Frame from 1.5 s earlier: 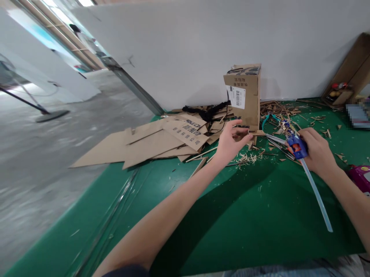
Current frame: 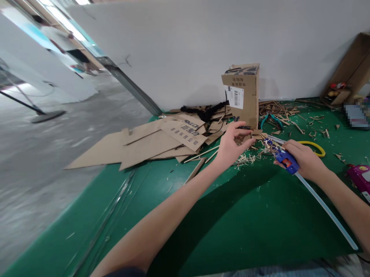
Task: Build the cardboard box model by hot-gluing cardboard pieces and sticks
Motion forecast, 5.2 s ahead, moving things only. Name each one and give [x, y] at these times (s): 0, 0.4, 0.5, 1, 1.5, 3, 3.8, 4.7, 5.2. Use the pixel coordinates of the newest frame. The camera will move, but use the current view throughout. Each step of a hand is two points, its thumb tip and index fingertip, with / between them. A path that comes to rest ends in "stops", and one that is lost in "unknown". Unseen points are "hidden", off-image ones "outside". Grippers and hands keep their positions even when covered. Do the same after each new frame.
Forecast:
blue hot glue gun: [286, 160] [286, 160] [286, 160] [286, 161] [286, 161] [289, 158] [291, 155] [303, 143] [301, 144]
left hand: [254, 139]/[248, 127] [254, 140]/[247, 126] [255, 141]/[248, 126] [256, 142]/[251, 130] [257, 143]/[253, 132] [254, 140]/[250, 128] [252, 138]/[248, 127] [252, 145]/[258, 135] [252, 145]/[259, 135]
right hand: [277, 163]/[281, 156] [278, 162]/[282, 158] [278, 161]/[284, 159] [275, 164]/[282, 159] [276, 163]/[283, 159] [279, 159]/[289, 158] [278, 157]/[285, 156] [287, 145]/[287, 154] [285, 148]/[287, 158]

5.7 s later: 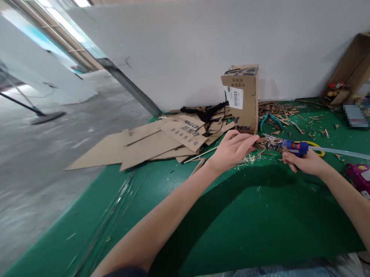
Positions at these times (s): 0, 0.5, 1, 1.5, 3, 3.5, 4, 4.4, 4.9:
blue hot glue gun: [296, 148] [296, 147] [296, 147] [296, 146] [296, 149] [301, 136] [294, 145] [313, 149] [313, 149]
small cardboard piece with stick: [261, 143] [261, 143] [261, 143] [261, 142] [259, 143] [246, 124] [248, 125] [267, 143] [269, 145]
left hand: [253, 148]/[263, 138] [254, 149]/[264, 139] [253, 148]/[263, 137] [253, 146]/[261, 138] [255, 148]/[264, 131] [244, 125]/[240, 124] [246, 126]/[240, 119] [263, 147]/[255, 134] [264, 148]/[257, 136]
right hand: [278, 154]/[285, 161] [278, 155]/[286, 161] [279, 153]/[288, 159] [280, 152]/[287, 159] [278, 155]/[285, 161] [298, 141]/[304, 138] [298, 144]/[303, 143] [279, 157]/[273, 142] [276, 160]/[269, 143]

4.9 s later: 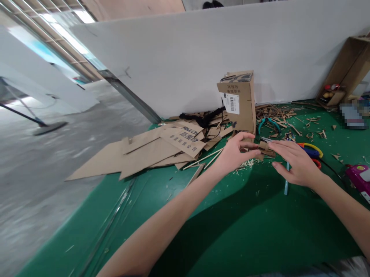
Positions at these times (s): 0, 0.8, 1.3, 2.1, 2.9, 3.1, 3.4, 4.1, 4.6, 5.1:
small cardboard piece with stick: [265, 148] [264, 148] [250, 133] [242, 127] [241, 126] [242, 126] [244, 126] [266, 144] stops
left hand: [261, 153]/[254, 140] [261, 153]/[258, 138] [248, 132]/[244, 133] [239, 127]/[234, 131] [234, 123]/[240, 132] [235, 123]/[242, 131] [238, 125]/[242, 129] [262, 148]/[253, 134] [242, 135]/[241, 129] [231, 137]/[230, 133]
right hand: [273, 164]/[266, 147] [272, 162]/[266, 145] [274, 160]/[272, 135] [269, 166]/[260, 148] [267, 167]/[259, 151] [267, 167]/[260, 150] [271, 159]/[266, 143] [271, 155]/[271, 146] [273, 152]/[276, 146] [274, 151]/[278, 144]

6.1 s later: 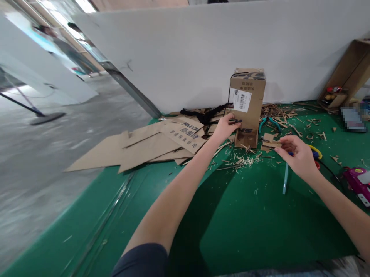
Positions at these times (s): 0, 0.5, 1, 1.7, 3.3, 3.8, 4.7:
small cardboard piece with stick: [269, 142] [267, 144] [267, 145] [265, 148] [241, 136] [241, 138] [246, 136]
tall cardboard box model with label: [247, 103] [244, 95] [242, 97] [241, 101] stops
left hand: [241, 124]/[241, 119] [233, 120]/[235, 118] unknown
right hand: [275, 149]/[279, 143] [273, 152]/[277, 145] [273, 152]/[277, 145] [271, 154]/[274, 147] [248, 132]/[245, 134] [243, 133]/[243, 135] [255, 132]/[251, 128]

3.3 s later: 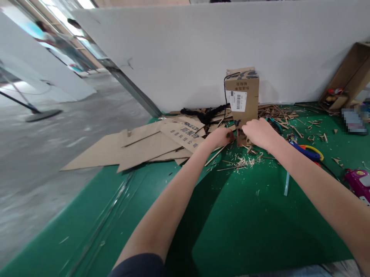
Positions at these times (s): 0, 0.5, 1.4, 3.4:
blue hot glue gun: [306, 152] [306, 152] [306, 152] [318, 141]
left hand: [231, 139]/[233, 139] [232, 138]/[232, 136] [231, 138]/[232, 133] [232, 154]/[230, 151]
right hand: [250, 133]/[247, 135] [245, 134]/[244, 136] [257, 133]/[252, 129] [324, 148]/[324, 138]

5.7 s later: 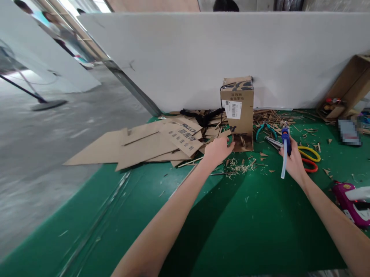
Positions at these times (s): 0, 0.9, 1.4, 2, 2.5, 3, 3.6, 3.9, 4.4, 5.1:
blue hot glue gun: [286, 140] [285, 141] [289, 138] [298, 137] [296, 136] [297, 135] [299, 134] [298, 135] [295, 135] [295, 135]
small cardboard piece with stick: [243, 142] [243, 142] [243, 142] [243, 142] [243, 142] [233, 135] [234, 138] [253, 153] [259, 164] [259, 164]
tall cardboard box model with label: [239, 110] [239, 110] [239, 110] [239, 110] [239, 110] [222, 101] [225, 102] [248, 107] [261, 123] [266, 122]
left hand: [234, 143]/[229, 143] [238, 160]/[230, 158] [212, 166]/[210, 168] [236, 146]/[231, 145] [237, 147]/[232, 153] [222, 139]/[219, 149] [222, 143]/[218, 155] [241, 154]/[234, 166] [248, 166]/[239, 179] [212, 150]/[199, 158]
right hand: [282, 148]/[286, 135] [282, 148]/[285, 137] [283, 146]/[287, 136] [290, 143]/[295, 134] [287, 143]/[292, 135] [287, 142]/[293, 136] [289, 142]/[293, 139] [288, 143]/[293, 138] stops

